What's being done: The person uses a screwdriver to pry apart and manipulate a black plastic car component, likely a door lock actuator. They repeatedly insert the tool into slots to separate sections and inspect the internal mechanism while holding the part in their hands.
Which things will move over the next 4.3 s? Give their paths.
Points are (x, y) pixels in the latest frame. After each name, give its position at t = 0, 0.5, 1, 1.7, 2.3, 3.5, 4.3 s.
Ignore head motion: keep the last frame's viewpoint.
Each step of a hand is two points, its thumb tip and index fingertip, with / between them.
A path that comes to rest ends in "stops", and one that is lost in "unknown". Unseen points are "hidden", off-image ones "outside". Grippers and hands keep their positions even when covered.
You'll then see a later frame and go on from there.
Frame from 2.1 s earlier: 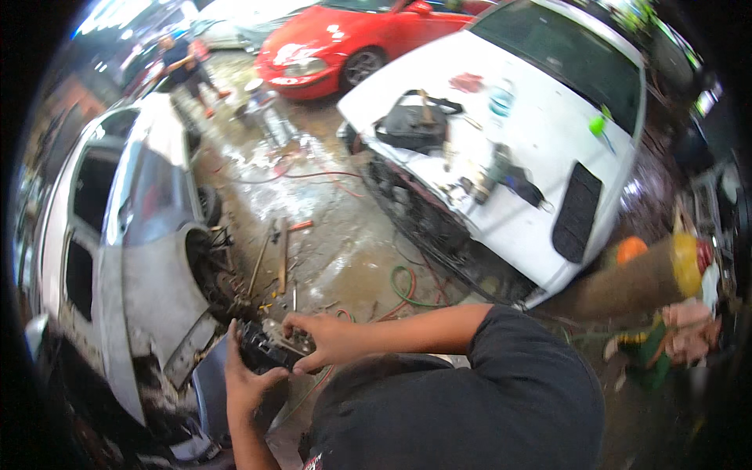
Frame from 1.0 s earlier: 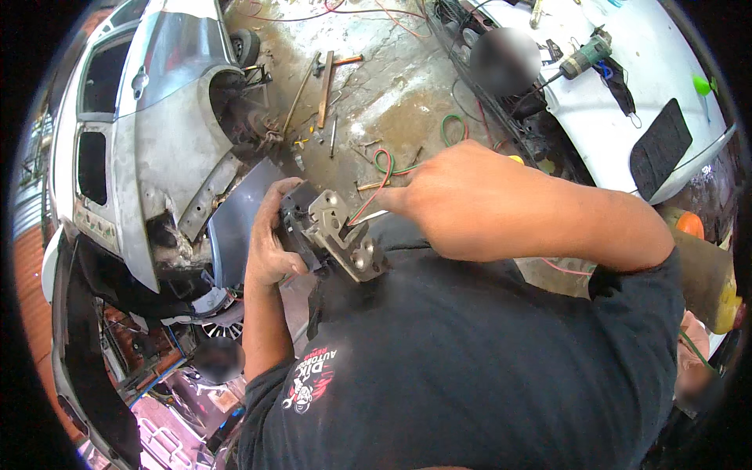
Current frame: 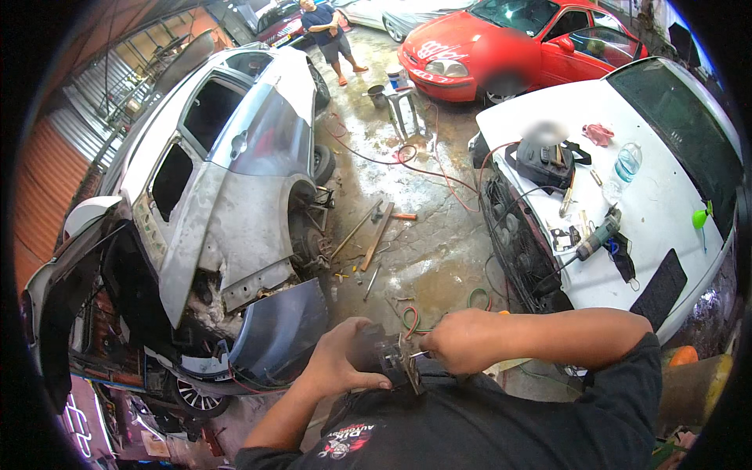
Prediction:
black door lock actuator with metal latch and cable: (388, 357) (376, 363) (365, 361) (363, 373) (365, 373) (371, 370) (370, 368)
screwdriver with yellow-orange handle: (423, 352) (408, 364) (403, 363) (395, 362) hidden (401, 368) (409, 363)
left hand: (389, 384)/(369, 327) (380, 389)/(357, 331) (369, 391)/(345, 333) (361, 405)/(332, 338) (373, 405)/(340, 342) (379, 404)/(347, 342) (383, 387)/(349, 344)
right hand: (446, 357)/(439, 351) (436, 372)/(430, 364) (431, 362)/(431, 358) (433, 365)/(427, 360) (430, 381)/(427, 375) (437, 367)/(434, 360) (421, 373)/(431, 355)

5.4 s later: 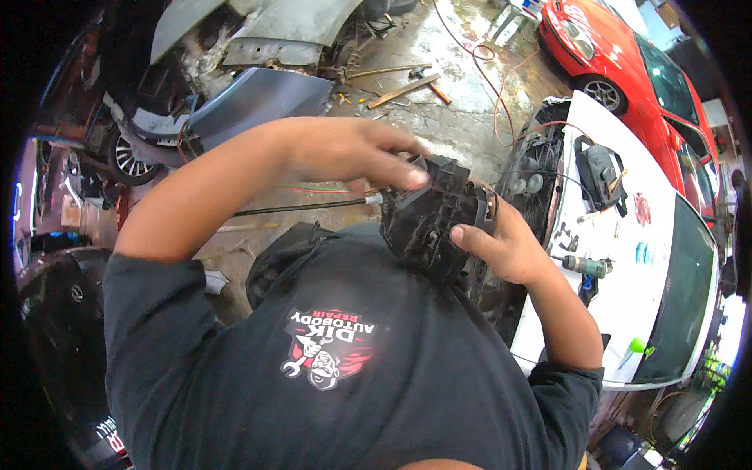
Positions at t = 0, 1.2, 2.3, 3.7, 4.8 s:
black door lock actuator with metal latch and cable: (435, 220) (489, 258) (424, 269) (345, 202) (306, 65)
screwdriver with yellow-orange handle: hidden hidden (400, 393) (375, 323) (346, 117)
left hand: (418, 191)/(417, 167) (333, 52)/(323, 38) (315, 12)/(323, 9) (346, 136)/(372, 183) (268, 15)/(312, 26)
right hand: (453, 231)/(455, 188) (492, 273)/(496, 259) (390, 309)/(449, 316) (400, 285)/(402, 265) (352, 148)/(346, 113)

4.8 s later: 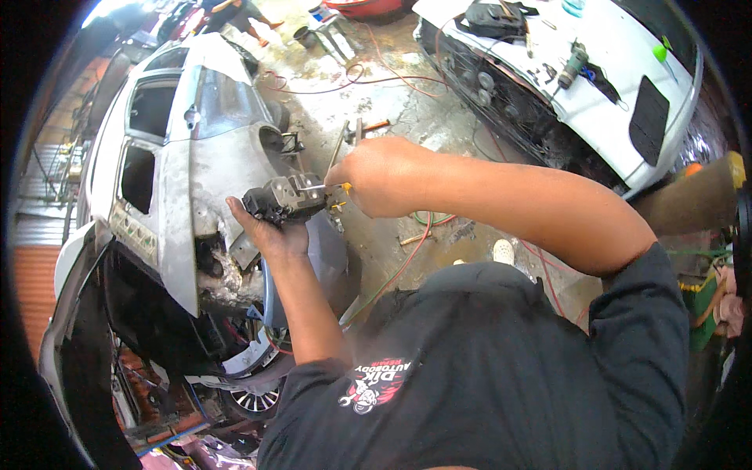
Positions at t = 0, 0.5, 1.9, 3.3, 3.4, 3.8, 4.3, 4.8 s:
black door lock actuator with metal latch and cable: (286, 199) (271, 210) (264, 191) (278, 181) (278, 177) (281, 173) (284, 184) (289, 177)
screwdriver with yellow-orange handle: (341, 186) (307, 184) (292, 141) (332, 9) (336, 39) (316, 172) (355, 10) (328, 149)
left hand: (228, 201)/(258, 179) (242, 208)/(253, 192) (248, 194)/(255, 187) (254, 179)/(265, 169) (255, 179)/(265, 169) (258, 178)/(269, 166) (259, 187)/(271, 172) (271, 177)/(280, 166)
right hand: (365, 193)/(338, 185) (338, 185)/(311, 184) (325, 145)/(321, 137) (365, 20)/(367, 17) (373, 55)/(369, 48) (363, 177)/(353, 168) (388, 22)/(377, 15) (374, 155)/(354, 145)

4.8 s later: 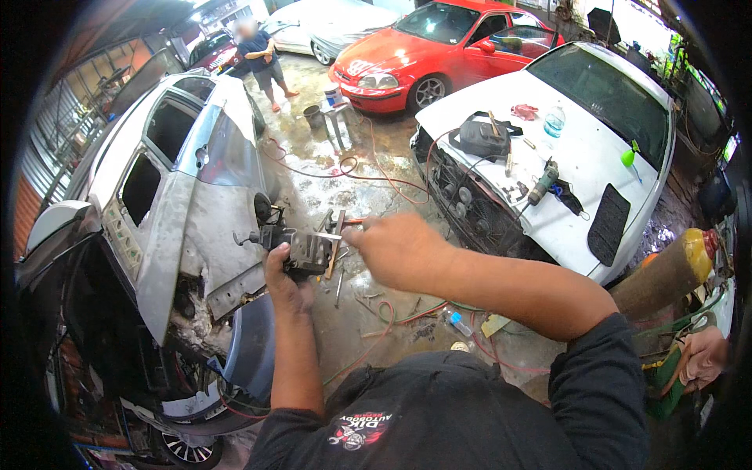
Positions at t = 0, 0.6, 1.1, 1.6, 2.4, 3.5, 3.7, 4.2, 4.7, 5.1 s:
black door lock actuator with metal latch and cable: (296, 250) (308, 261) (294, 267) (337, 244) (392, 236) (367, 248) (362, 247) (350, 244) (340, 249) (348, 252)
screwdriver with yellow-orange handle: (340, 237) (337, 269) hidden hidden (469, 309) (413, 280) (408, 284) (503, 183) (478, 323) (522, 316)
left hand: (282, 246)/(290, 239) (297, 258)/(295, 247) (272, 258)/(293, 246) (323, 227)/(337, 218) (373, 219)/(393, 217) (350, 240)/(361, 231) (346, 238)/(356, 239) (329, 236)/(345, 224) (318, 236)/(333, 229) (337, 240)/(346, 233)
right hand: (374, 250)/(360, 239) (370, 288)/(357, 269) (502, 213)/(501, 205) (537, 435)/(538, 435) (470, 328)/(471, 313) (413, 296)/(416, 284) (409, 300)/(413, 287) (491, 193)/(495, 184) (465, 324)/(471, 324) (531, 353)/(489, 306)

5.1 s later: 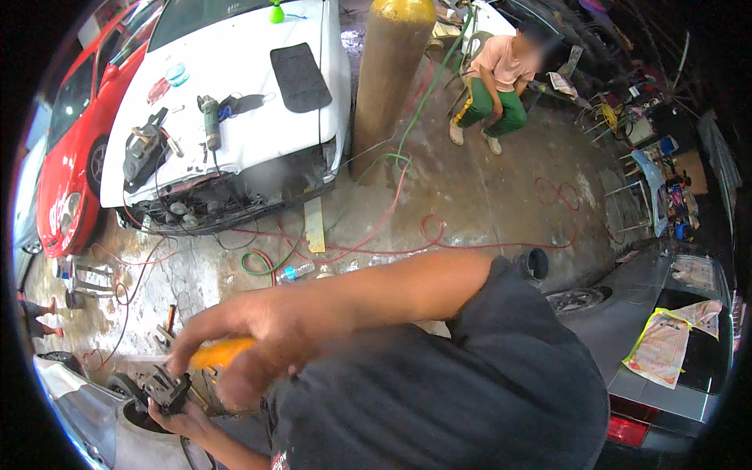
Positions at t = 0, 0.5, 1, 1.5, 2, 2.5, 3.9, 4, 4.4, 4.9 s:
black door lock actuator with metal latch and cable: (166, 390) hidden hidden hidden (174, 414) (175, 423) (178, 443) (182, 442) (175, 435) (173, 424)
screwdriver with yellow-orange handle: (202, 356) (156, 456) (144, 453) (140, 418) (199, 383) (201, 415) (122, 353) (124, 356) (127, 354) (150, 349)
left hand: (151, 400)/(149, 382) (155, 407)/(152, 386) (158, 411)/(155, 389) (161, 431)/(156, 403) (166, 435)/(159, 414) (165, 443)/(161, 429) (173, 459)/(167, 446) (176, 461)/(169, 446) (171, 452)/(167, 439) (168, 436)/(165, 425)
right hand: (229, 405)/(191, 370) outside outside outside/(106, 411) (219, 380)/(189, 379) (213, 416)/(193, 411) (135, 355)/(116, 346) (136, 356)/(118, 346) (141, 357)/(122, 342) (160, 354)/(150, 339)

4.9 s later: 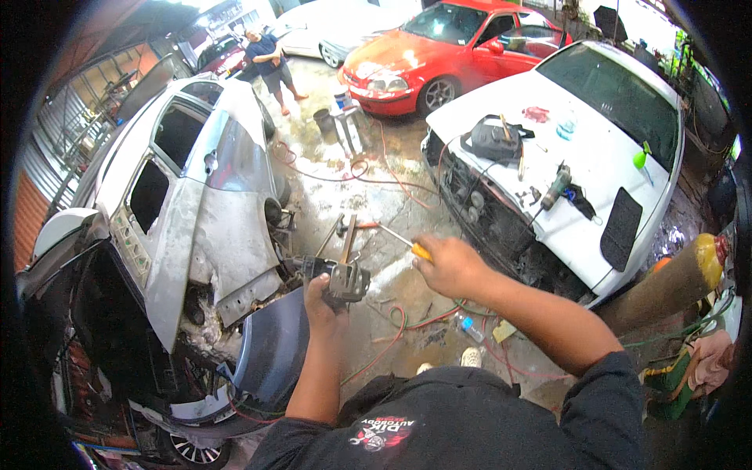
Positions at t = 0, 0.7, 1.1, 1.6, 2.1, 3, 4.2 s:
black door lock actuator with metal latch and cable: (338, 281) (405, 297) (446, 312) (474, 340) (456, 356) (473, 348) (409, 422)
screwdriver with yellow-orange handle: (415, 248) (466, 287) (473, 325) hidden hidden hidden hidden
left hand: (322, 276)/(332, 271) (393, 287)/(400, 280) (449, 313)/(439, 288) (451, 314)/(460, 308) (394, 272)/(403, 274) (343, 285)/(355, 275) outside
right hand: (419, 261)/(421, 244) (455, 272)/(450, 272) (473, 306)/(450, 300) (493, 333)/(462, 328) (485, 339)/(458, 334) (473, 314)/(452, 326) (373, 408)/(381, 430)

